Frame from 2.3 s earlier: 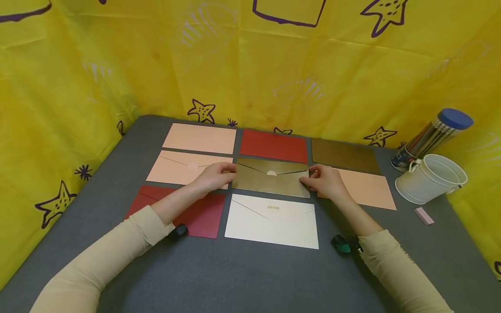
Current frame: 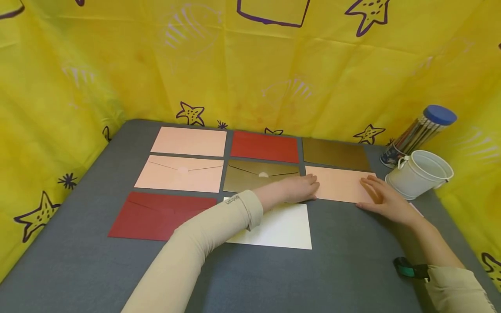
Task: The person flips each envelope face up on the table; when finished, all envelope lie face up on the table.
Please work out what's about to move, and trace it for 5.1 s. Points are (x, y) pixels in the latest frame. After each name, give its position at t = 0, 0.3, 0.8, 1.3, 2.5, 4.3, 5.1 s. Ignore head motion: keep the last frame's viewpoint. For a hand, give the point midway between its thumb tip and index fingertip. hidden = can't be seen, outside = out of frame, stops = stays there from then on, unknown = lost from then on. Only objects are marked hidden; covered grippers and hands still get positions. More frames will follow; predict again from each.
pink envelope: (343, 185) (343, 186) (344, 182) (345, 181) (307, 201) (347, 183) (345, 188)
left hand: (316, 193) (314, 190) (316, 189) (317, 176) (308, 162) (305, 171) (307, 177)
right hand: (360, 192) (360, 194) (362, 192) (369, 186) (330, 183) (377, 183) (376, 192)

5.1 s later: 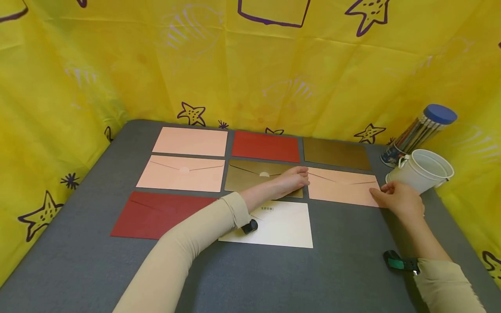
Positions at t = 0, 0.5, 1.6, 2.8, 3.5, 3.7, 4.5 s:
left hand: (307, 176) (294, 167) (181, 145) (148, 139) (148, 129) (146, 128) (155, 132)
right hand: (376, 191) (353, 176) (241, 158) (214, 153) (215, 147) (216, 142) (231, 135)

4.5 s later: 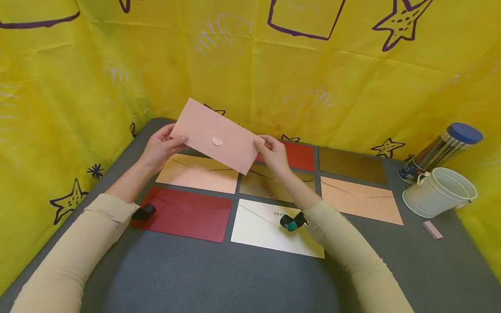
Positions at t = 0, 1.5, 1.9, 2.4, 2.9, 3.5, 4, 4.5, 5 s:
pink envelope: (217, 137) (236, 185) (250, 157) (238, 143) (219, 137) (212, 140) stops
left hand: (180, 131) (229, 170) (217, 160) (198, 147) (180, 141) (172, 140) (171, 142) (173, 143) (227, 150)
right hand: (251, 139) (259, 158) (279, 144) (266, 148) (246, 148) (236, 151) (235, 155) (239, 152) (274, 149)

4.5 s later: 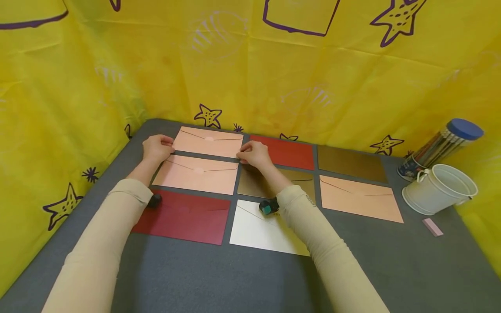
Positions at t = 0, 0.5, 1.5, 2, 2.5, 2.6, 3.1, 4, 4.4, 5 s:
red envelope: (281, 152) (281, 152) (281, 153) (281, 152) (282, 144) (283, 145) (286, 156) (287, 138) (275, 152) (272, 183)
left hand: (169, 144) (224, 150) (253, 155) (253, 156) (252, 143) (252, 139) (251, 137) (253, 154) (252, 153) (243, 159)
right hand: (236, 152) (272, 148) (304, 161) (303, 162) (309, 152) (311, 149) (317, 134) (281, 159) (280, 175) (292, 194)

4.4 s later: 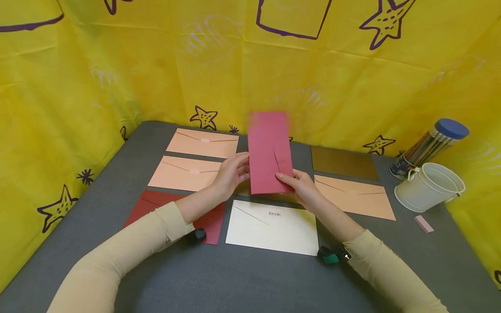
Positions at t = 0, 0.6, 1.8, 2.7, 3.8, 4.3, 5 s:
red envelope: (270, 152) (267, 183) (273, 148) stops
left hand: (247, 153) (238, 159) (238, 151) (239, 154) (269, 153) (306, 162) (314, 161)
right hand: (275, 175) (287, 193) (300, 162) (300, 165) (332, 159) (363, 164) (362, 171)

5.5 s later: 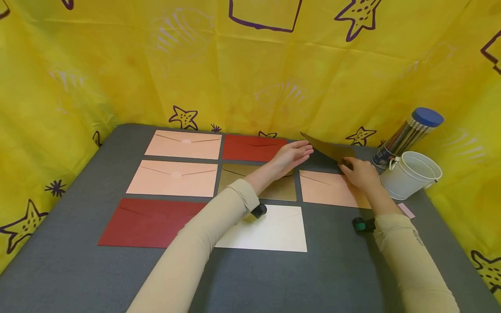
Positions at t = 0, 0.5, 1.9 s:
gold envelope: (330, 150) (356, 128) hidden
left hand: (305, 145) (293, 149) unknown

